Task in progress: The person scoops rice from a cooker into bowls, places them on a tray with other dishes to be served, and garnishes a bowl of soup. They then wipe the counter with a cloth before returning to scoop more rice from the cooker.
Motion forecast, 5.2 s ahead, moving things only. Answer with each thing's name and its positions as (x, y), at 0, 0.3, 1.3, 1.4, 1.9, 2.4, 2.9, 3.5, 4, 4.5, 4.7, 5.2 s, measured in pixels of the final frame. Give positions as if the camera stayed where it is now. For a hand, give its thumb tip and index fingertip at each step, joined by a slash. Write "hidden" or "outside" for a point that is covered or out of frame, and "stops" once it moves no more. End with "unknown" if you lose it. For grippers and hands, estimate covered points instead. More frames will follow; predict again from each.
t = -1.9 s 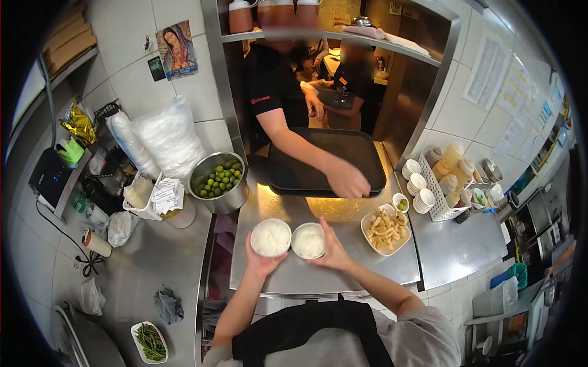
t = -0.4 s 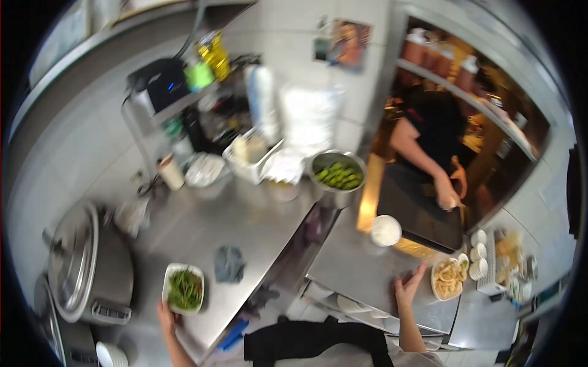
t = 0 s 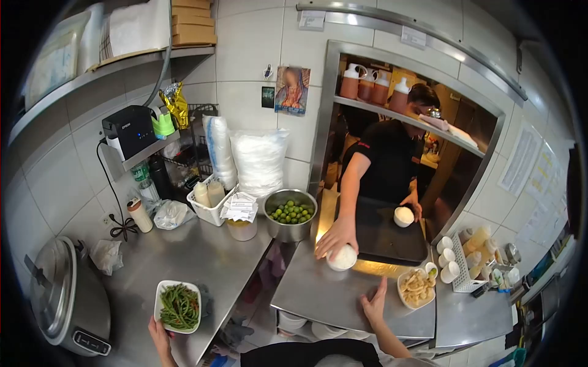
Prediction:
white dish of green beans: (178, 306) (275, 294) (385, 214) stops
white dish of fried food: (416, 288) (416, 288) (416, 288) (416, 288) (416, 288) (414, 287) (367, 276) (385, 267) stops
small white sauce dish: hidden hidden hidden hidden (454, 267) (461, 265) (424, 278) (413, 280) (411, 283) (415, 288) stops
squeeze bottle of brown sauce: (466, 236) (466, 236) (466, 236) (466, 236) (466, 236) (466, 236) (466, 236) (466, 233) (466, 264) (442, 294) (432, 288) (436, 286)
left hand: (156, 315)/(160, 313) (247, 300)/(254, 299) (301, 287)/(293, 281) (300, 287)/(293, 278) (364, 276)/(364, 273) (396, 278)/(397, 276) (349, 280)/(350, 281) (411, 294)/(409, 268) (412, 293)/(408, 263) (415, 299)/(412, 265) (416, 297)/(414, 263) (417, 297)/(420, 263)
right hand: (364, 295)/(385, 275) (370, 300)/(382, 281) (445, 283)/(441, 280) (461, 270)/(460, 266) (450, 273)/(452, 272) (454, 273)/(457, 272) (442, 265)/(452, 248) (467, 228)/(474, 216) (471, 263)/(483, 240) (436, 295)/(454, 281) (433, 297)/(443, 274) (448, 285)/(442, 271)

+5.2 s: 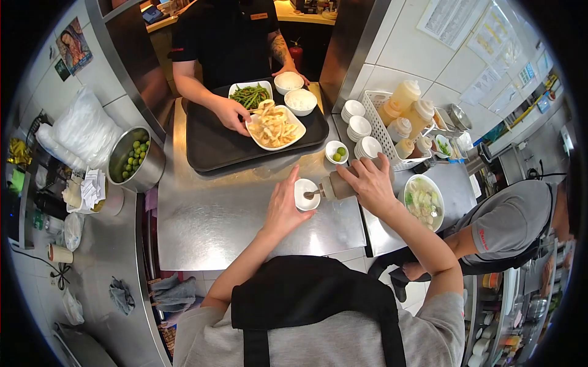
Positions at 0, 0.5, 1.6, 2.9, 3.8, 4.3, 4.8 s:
small white sauce dish: (306, 195) (311, 189) (314, 178) stops
squeeze bottle of brown sauce: (340, 185) (346, 180) (388, 79) (380, 95) stops
round white plate: hidden hidden hidden hidden hidden (435, 241) (418, 238)
left hand: (312, 208)/(295, 162) (317, 202)/(299, 157) (311, 197)/(289, 164) (325, 235)/(330, 222) (366, 249)/(363, 237) (364, 252)/(363, 239) (396, 251)/(394, 229)
right hand: (360, 181)/(341, 164) (364, 177)/(349, 160) (379, 81)/(401, 66) (442, 245)/(442, 244) (420, 209)/(419, 208) (444, 247)/(449, 247) (440, 225)/(444, 212)

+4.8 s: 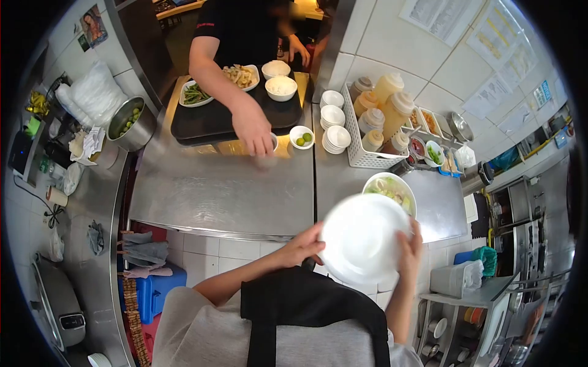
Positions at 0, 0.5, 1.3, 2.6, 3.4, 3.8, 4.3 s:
round white plate: (366, 239) (286, 202) (286, 195) stops
white paper napkin: hidden hidden outside (285, 205) (291, 191) (286, 195) (287, 197)
left hand: (326, 243)/(334, 219) (264, 210)/(262, 198) (216, 223)/(213, 213) (273, 202)/(278, 194) (300, 220)/(307, 197) (317, 207)/(313, 182) (318, 257)/(305, 241)
right hand: (399, 230)/(408, 217) (319, 11)/(318, 7) outside (300, 197)/(297, 193) (333, 184)/(330, 176) (411, 111)/(409, 107) (387, 108)/(384, 103)

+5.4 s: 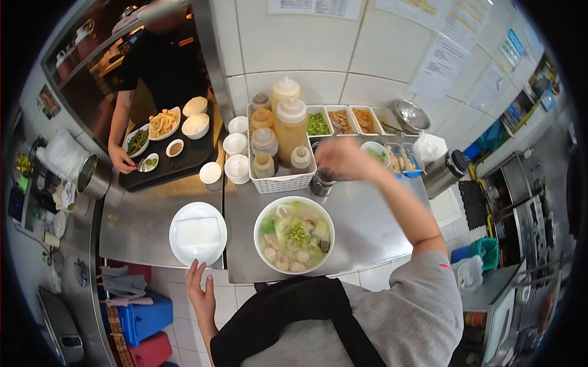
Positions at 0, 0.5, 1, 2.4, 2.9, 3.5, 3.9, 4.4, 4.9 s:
round white plate: (198, 235) (198, 235) (198, 235) (198, 235) (198, 235) (198, 235) (198, 235) (184, 228) (172, 221)
large white bowl of soup: (294, 235) (294, 235) (294, 235) (294, 235) (294, 235) (283, 237) (219, 233) (184, 230) (160, 208)
small metal garnish spoon: (317, 172) (332, 139) (337, 130) (302, 192) (316, 149) hidden hidden hidden hidden
left hand: (209, 274)/(204, 261) (213, 287)/(206, 275) (221, 292)/(212, 281) (235, 287)/(230, 274) (242, 263)/(233, 243) (265, 273)/(246, 225) (208, 269)/(186, 222) (178, 256)/(156, 219) (155, 234)/(144, 200)
right hand: (326, 164)/(319, 159) (336, 129)/(327, 118) (334, 129)/(331, 125) (308, 182)/(303, 176) (331, 230)/(312, 213) (313, 264)/(310, 208) (254, 257)/(248, 200) (206, 251)/(205, 200) (179, 227)/(180, 183)

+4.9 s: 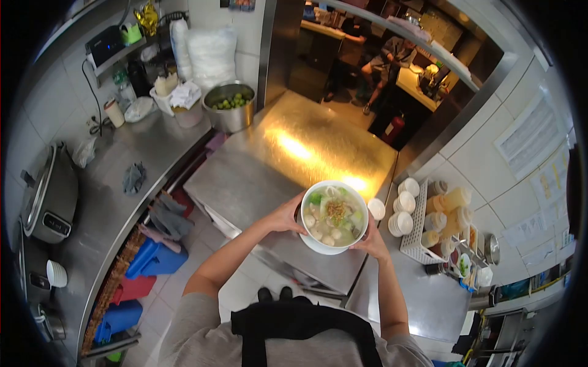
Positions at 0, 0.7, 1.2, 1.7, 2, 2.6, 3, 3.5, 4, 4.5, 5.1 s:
round white plate: (329, 229) (309, 177) (297, 165) stops
large white bowl of soup: (334, 215) (311, 160) (305, 155) stops
white paper order ticket: hidden outside outside outside outside (172, 72) (181, 92) stops
white paper order ticket: hidden outside outside outside outside outside outside (150, 151) stops
left hand: (307, 232)/(312, 190) (289, 177)/(292, 141) (242, 149)/(251, 132) (168, 137)/(171, 117) (164, 120)/(165, 102) (173, 67)/(175, 64) (180, 97)/(180, 87) (154, 150)/(148, 146) (157, 167)/(152, 153) (160, 170)/(152, 154) (161, 172)/(152, 156)
right hand: (349, 247)/(363, 205) (329, 185)/(343, 150) (229, 125)/(212, 127) outside outside outside outside (174, 157)/(167, 153) (167, 166)/(160, 160) (168, 168)/(158, 164) (167, 168)/(159, 165)

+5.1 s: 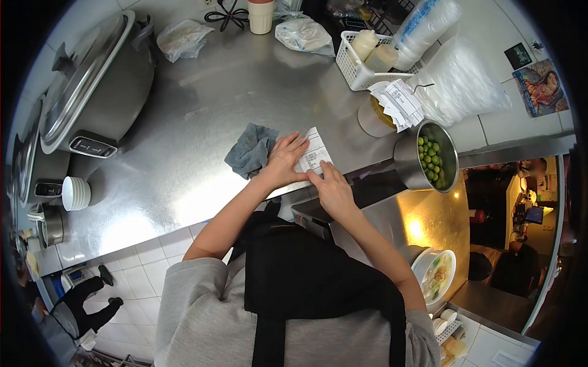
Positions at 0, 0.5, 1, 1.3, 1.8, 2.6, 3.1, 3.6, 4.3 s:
white paper order ticket: (313, 152) (338, 144) hidden hidden hidden hidden hidden hidden hidden
gray-blue cloth: (251, 150) (251, 150) (251, 150) (251, 150) (251, 150) (168, 181) (94, 256) (65, 217) (36, 250)
left hand: (308, 174)/(307, 140) (321, 160)/(327, 127) (250, 124)/(251, 103) (229, 127)/(227, 107) (232, 201)/(219, 176) (183, 314)/(162, 309) (144, 343)/(132, 341) (119, 333)/(109, 330) (25, 253)/(22, 242)
right hand: (322, 182)/(313, 168) (350, 151)/(361, 120) unknown

